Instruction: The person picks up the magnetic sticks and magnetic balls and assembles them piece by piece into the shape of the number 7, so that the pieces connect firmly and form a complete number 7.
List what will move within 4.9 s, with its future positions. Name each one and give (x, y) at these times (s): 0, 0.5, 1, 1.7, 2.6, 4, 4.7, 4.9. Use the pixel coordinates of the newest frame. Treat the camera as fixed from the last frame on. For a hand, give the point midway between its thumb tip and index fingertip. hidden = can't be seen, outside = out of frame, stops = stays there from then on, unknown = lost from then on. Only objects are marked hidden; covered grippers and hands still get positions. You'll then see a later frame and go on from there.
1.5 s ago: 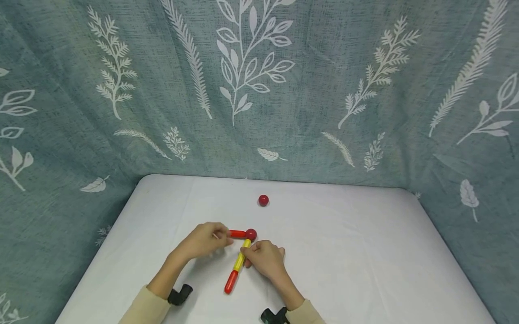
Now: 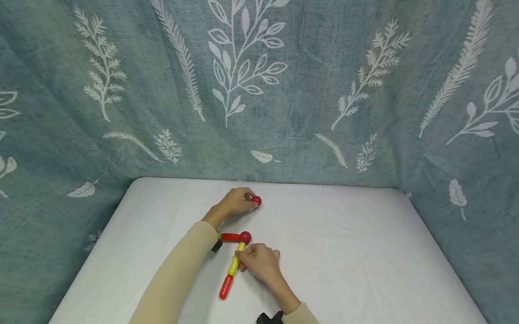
red magnetic ball: (256, 202) (243, 218) (221, 256) (213, 298) (215, 302) (216, 303) (242, 289) (255, 282)
magnetic stick and ball assembly: (235, 263) (235, 263) (235, 263) (235, 263) (234, 263) (235, 261) (257, 249) (268, 244)
left hand: (263, 200) (250, 216) (229, 253) (221, 293) (220, 297) (228, 230) (246, 220) (256, 216)
right hand: (245, 252) (245, 253) (245, 252) (246, 252) (245, 252) (246, 252) (266, 241) (276, 235)

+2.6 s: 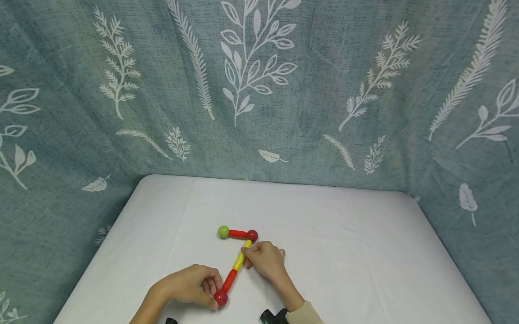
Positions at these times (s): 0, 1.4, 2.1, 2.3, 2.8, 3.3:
red magnetic ball: (221, 298) (221, 299) (247, 286) (260, 280) (273, 273) (273, 273)
magnetic stick and ball assembly: (240, 260) (241, 259) (263, 248) (273, 243) (282, 238) (282, 238)
left hand: (226, 293) (234, 228) (253, 219) (262, 215) (270, 213) (270, 213)
right hand: (251, 250) (251, 250) (272, 240) (282, 235) (291, 231) (290, 231)

